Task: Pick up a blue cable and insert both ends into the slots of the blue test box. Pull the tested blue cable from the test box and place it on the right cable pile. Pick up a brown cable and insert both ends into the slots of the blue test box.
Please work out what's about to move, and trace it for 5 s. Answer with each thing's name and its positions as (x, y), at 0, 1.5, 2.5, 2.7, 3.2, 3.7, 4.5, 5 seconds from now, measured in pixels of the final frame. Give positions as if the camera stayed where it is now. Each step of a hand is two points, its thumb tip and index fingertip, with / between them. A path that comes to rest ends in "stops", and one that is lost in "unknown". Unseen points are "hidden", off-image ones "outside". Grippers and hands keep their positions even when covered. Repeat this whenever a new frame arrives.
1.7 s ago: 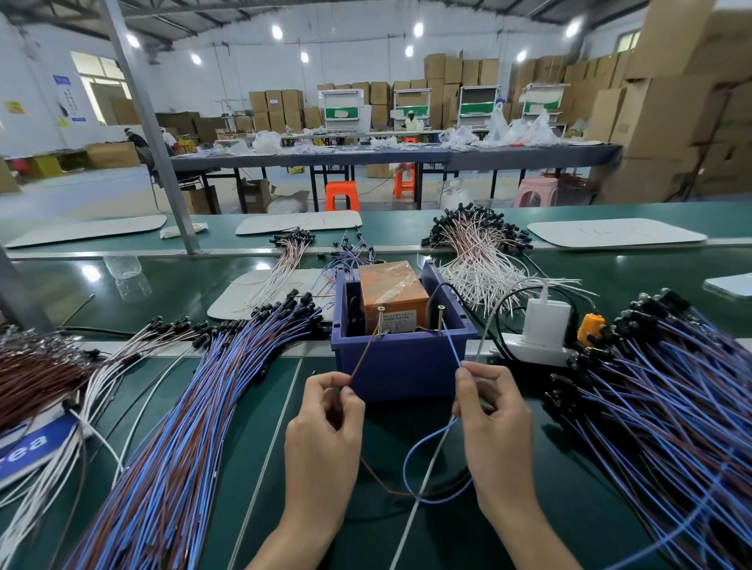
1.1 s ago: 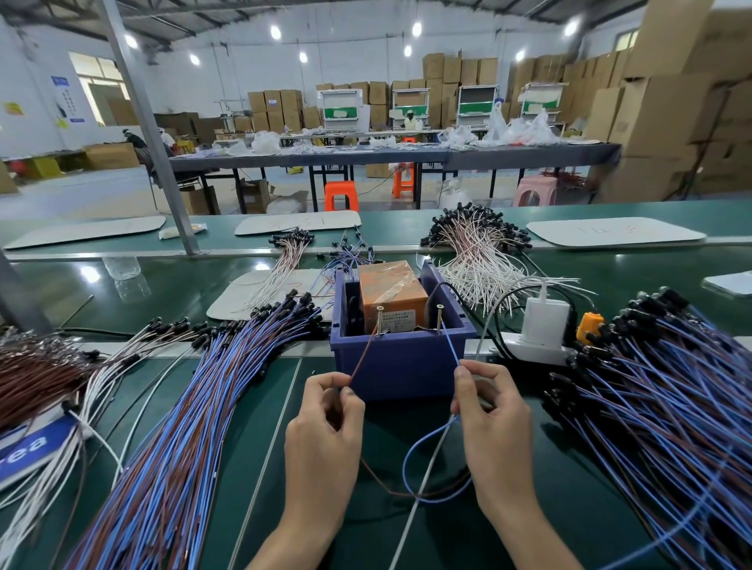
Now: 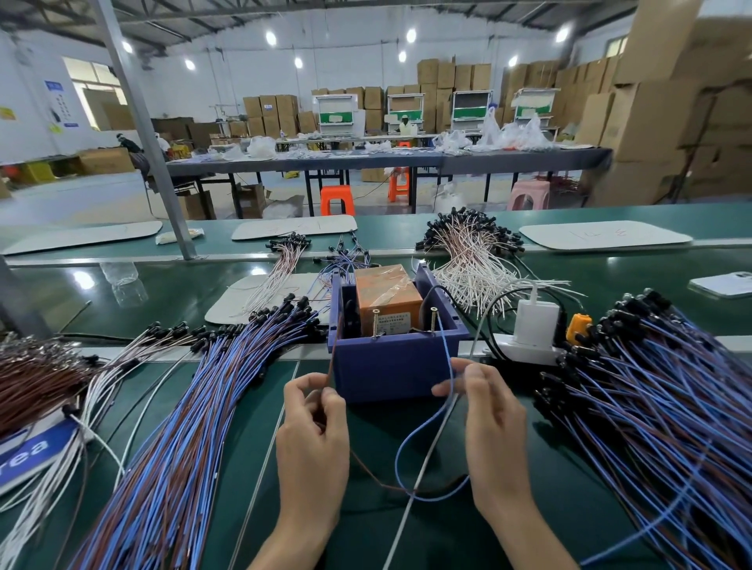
blue and brown cable with black lamp socket: (425, 498) outside hidden hidden hidden hidden hidden hidden
blue and brown cable with black lamp socket: hidden hidden hidden hidden hidden hidden (341, 534) (427, 453)
left hand: (331, 390)/(337, 385) (675, 12)/(677, 20) (338, 363)/(335, 380) (265, 341)/(269, 341) (251, 354)/(252, 337) (219, 338)/(229, 331) (447, 440)/(461, 434) (410, 442)/(407, 428)
right hand: (472, 364)/(448, 362) outside (437, 412)/(431, 403) (442, 409)/(433, 403) (451, 406)/(441, 408) (459, 405)/(445, 406) (500, 407)/(479, 386) (553, 395)/(539, 379)

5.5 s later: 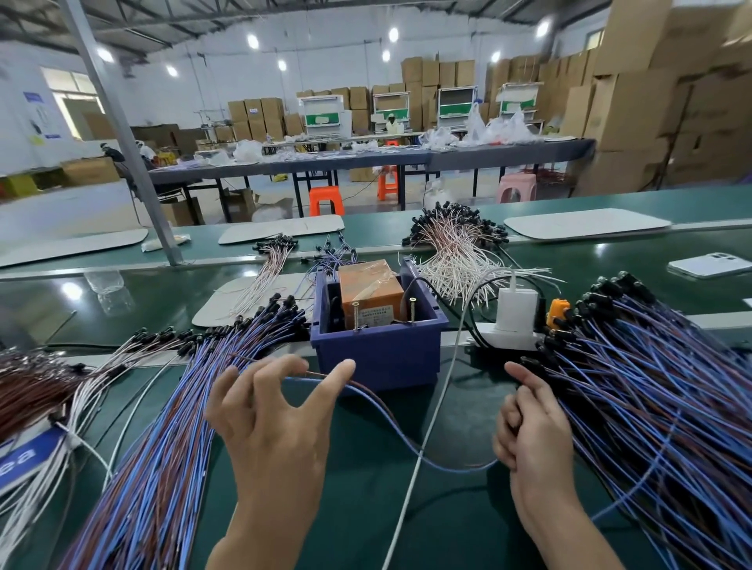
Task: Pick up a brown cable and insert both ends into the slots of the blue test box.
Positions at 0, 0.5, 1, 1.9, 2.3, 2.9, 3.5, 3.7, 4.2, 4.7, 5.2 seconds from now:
blue and brown cable with black lamp socket: (409, 442) (455, 539) (418, 546) (408, 475) (397, 482) (390, 467) (391, 473) stops
left hand: (319, 384)/(338, 359) (457, 453)/(485, 427) (382, 425)/(416, 386) (339, 373)/(343, 371) (322, 382)/(327, 386) (330, 368)/(334, 373) (332, 371)/(335, 376) (331, 371)/(336, 377) (333, 371)/(339, 377) (336, 372)/(338, 378) (326, 370)/(334, 374)
right hand: (517, 391)/(502, 367) (445, 381)/(407, 404) (462, 383)/(433, 391) (473, 350)/(448, 341) (457, 351)/(447, 350) (438, 346)/(433, 346) (435, 348)/(429, 348) stops

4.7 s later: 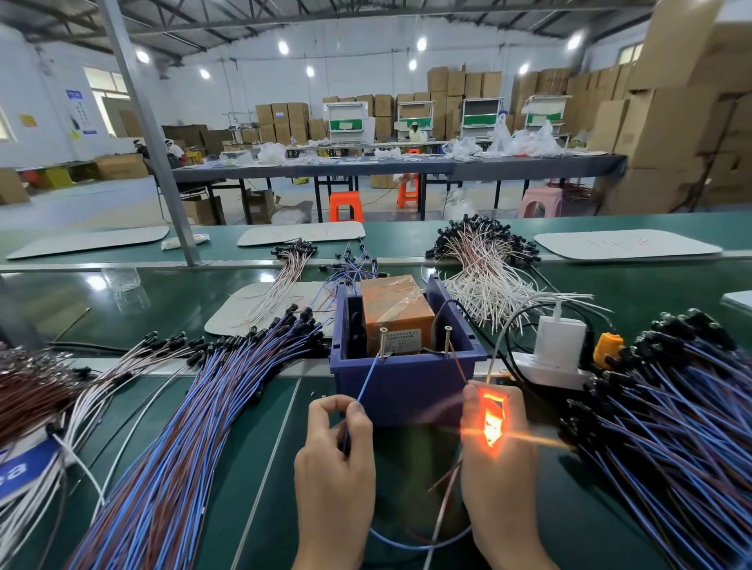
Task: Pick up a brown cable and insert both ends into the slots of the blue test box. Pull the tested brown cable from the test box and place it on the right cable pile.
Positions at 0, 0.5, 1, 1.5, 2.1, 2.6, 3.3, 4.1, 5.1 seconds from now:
blue and brown cable with black lamp socket: (421, 548) (421, 546) (439, 567) (368, 567) outside outside hidden hidden hidden
left hand: (358, 407)/(361, 414) (347, 404)/(356, 410) (353, 424)/(344, 390) (601, 549)/(580, 498) outside outside (732, 324)/(718, 362) (307, 374)/(296, 396) (187, 249)/(196, 252)
right hand: (472, 390)/(464, 387) (473, 392)/(466, 390) (496, 412)/(489, 406) (577, 377)/(575, 417) outside outside outside (440, 437)/(416, 429) (474, 422)/(453, 414)

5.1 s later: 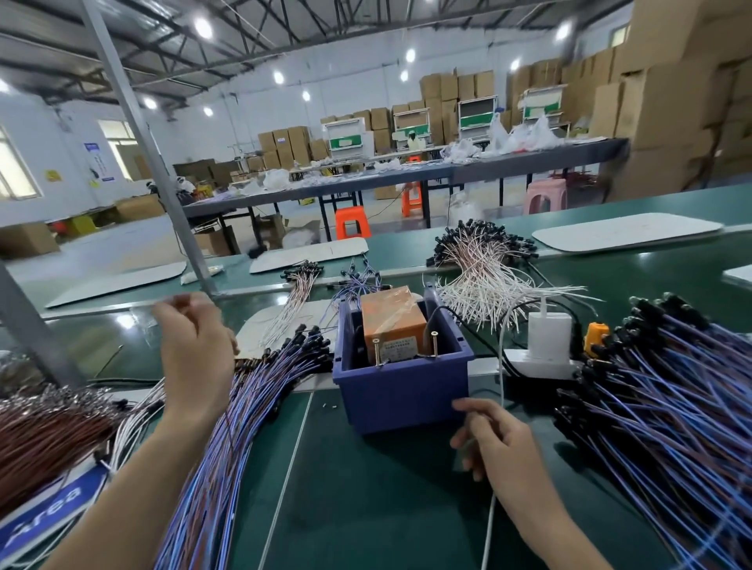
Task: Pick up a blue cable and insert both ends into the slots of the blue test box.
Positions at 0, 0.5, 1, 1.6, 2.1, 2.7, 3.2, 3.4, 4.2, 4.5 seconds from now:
blue and brown cable with black lamp socket: (233, 347) (505, 443) (407, 453) (480, 510) (448, 530) (432, 557) outside outside outside outside
left hand: (199, 288)/(207, 290) (483, 434)/(467, 444) (317, 433)/(319, 455) (408, 388)/(446, 419) (463, 497)/(491, 465) (428, 470)/(461, 423) (418, 461)/(454, 443) (403, 461)/(443, 447) (404, 430)/(405, 437) (410, 432)/(405, 444)
right hand: (470, 417)/(449, 411) (576, 377)/(511, 372) (548, 382)/(554, 424) (453, 411)/(429, 439) (460, 420)/(473, 416) (452, 434)/(436, 415) (448, 430)/(437, 412) (450, 428)/(443, 409) (435, 434)/(428, 416) (435, 434)/(428, 417)

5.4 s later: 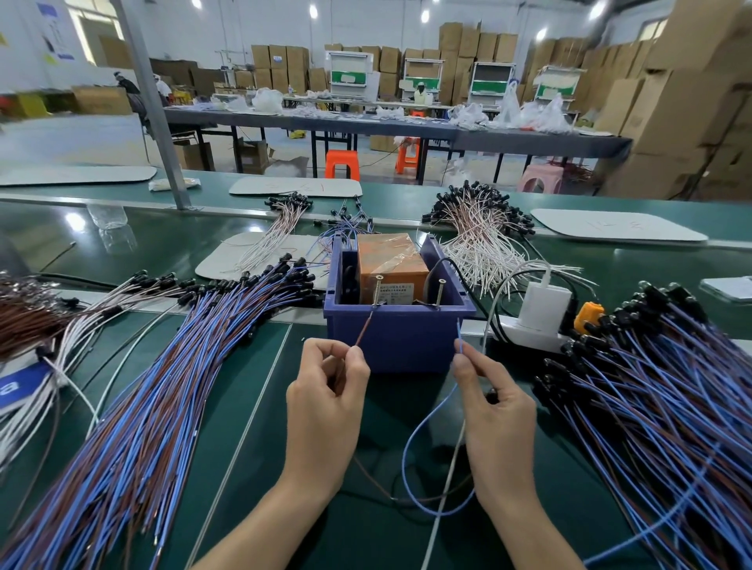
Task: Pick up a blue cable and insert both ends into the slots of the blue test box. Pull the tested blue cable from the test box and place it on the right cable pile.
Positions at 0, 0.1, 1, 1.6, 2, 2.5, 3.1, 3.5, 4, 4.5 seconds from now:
blue and brown cable with black lamp socket: (432, 512) (430, 506) (421, 492) (421, 492) (421, 493) (422, 514) (576, 384) outside outside hidden
left hand: (357, 349)/(354, 364) (355, 345)/(352, 361) (363, 337)/(359, 350) (362, 337)/(359, 351) (361, 338)/(359, 350) (360, 347)/(357, 358) (630, 476)/(610, 465) outside outside (670, 311)/(617, 346)
right hand: (463, 359)/(459, 338) (463, 351)/(466, 331) (447, 342)/(447, 343) (446, 342)/(444, 347) (447, 343)/(445, 350) (455, 356)/(454, 356) (653, 314)/(667, 301) outside outside outside

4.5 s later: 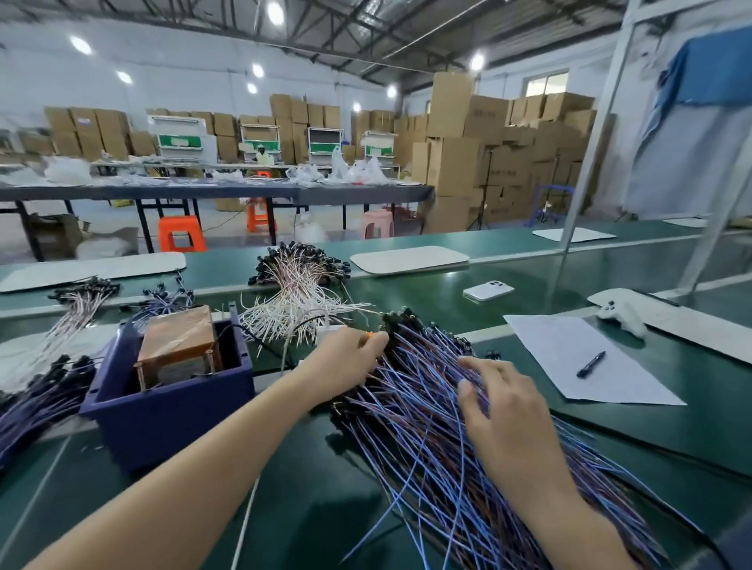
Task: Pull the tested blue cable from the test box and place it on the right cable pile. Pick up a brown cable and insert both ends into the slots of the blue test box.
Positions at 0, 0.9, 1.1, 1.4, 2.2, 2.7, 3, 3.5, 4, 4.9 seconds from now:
left hand: (383, 330)/(369, 363) outside outside (60, 385)/(68, 369) (91, 375)/(93, 363) (55, 349)/(62, 332) (21, 337)/(17, 348) (35, 365)/(42, 355) (24, 335)/(28, 336) (10, 265)/(22, 283)
right hand: (461, 381)/(456, 357) (182, 468)/(166, 469) (187, 467)/(167, 469) (231, 419)/(204, 417) (256, 403)/(232, 401) stops

